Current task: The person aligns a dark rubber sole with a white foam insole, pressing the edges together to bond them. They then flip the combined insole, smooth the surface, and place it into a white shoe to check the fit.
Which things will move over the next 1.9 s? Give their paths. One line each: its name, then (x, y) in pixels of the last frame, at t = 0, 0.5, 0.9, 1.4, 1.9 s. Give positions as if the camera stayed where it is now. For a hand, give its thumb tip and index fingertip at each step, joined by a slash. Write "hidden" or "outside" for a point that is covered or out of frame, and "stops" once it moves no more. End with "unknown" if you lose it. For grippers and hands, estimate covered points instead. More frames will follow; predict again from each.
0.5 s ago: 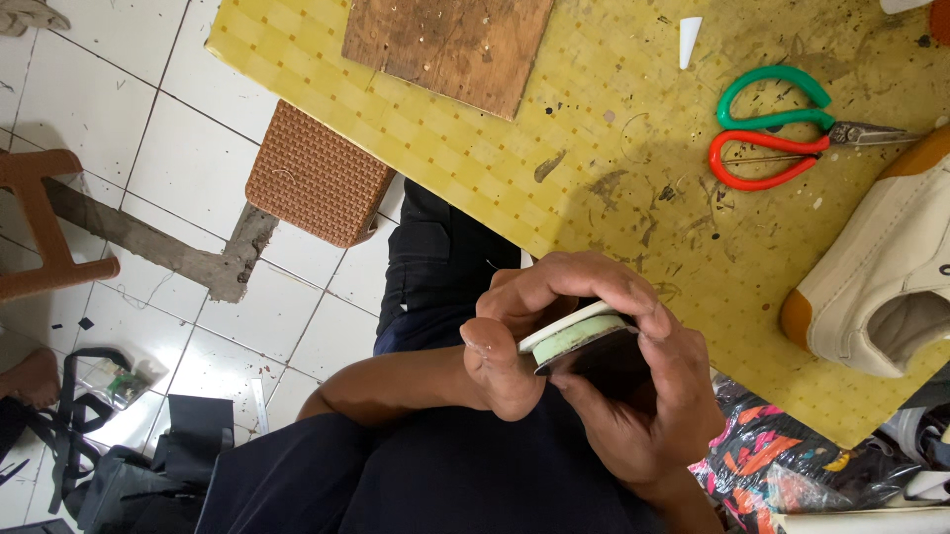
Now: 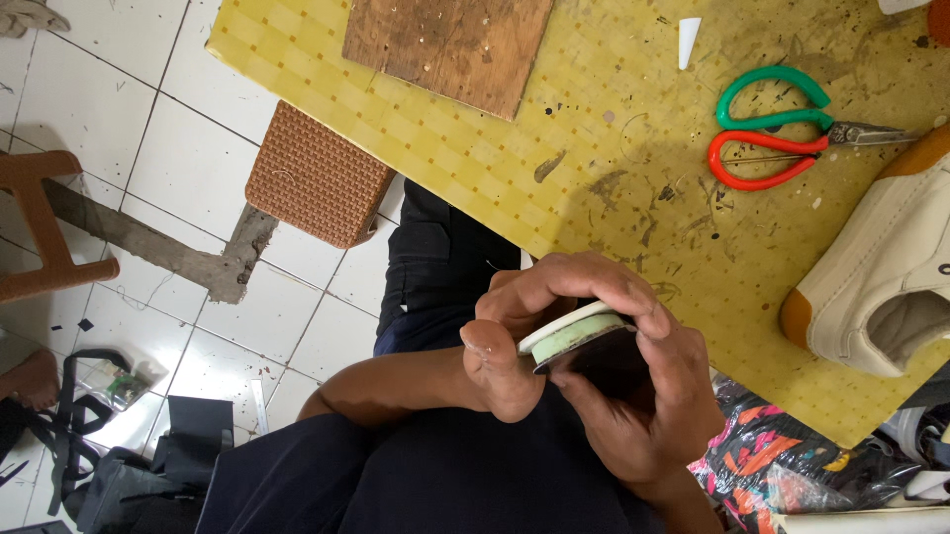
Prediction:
dark rubber sole with white foam insole: (589, 350) (591, 346) (600, 338) (611, 336) (620, 339)
left hand: (474, 340)/(639, 314) (473, 345)/(637, 303) (519, 387)/(646, 286) (633, 357)/(663, 273) (630, 355)/(644, 249)
right hand: (564, 379)/(637, 327) (570, 382)/(650, 336) (567, 375)/(654, 315) (566, 357)/(649, 312) (571, 345)/(656, 314)

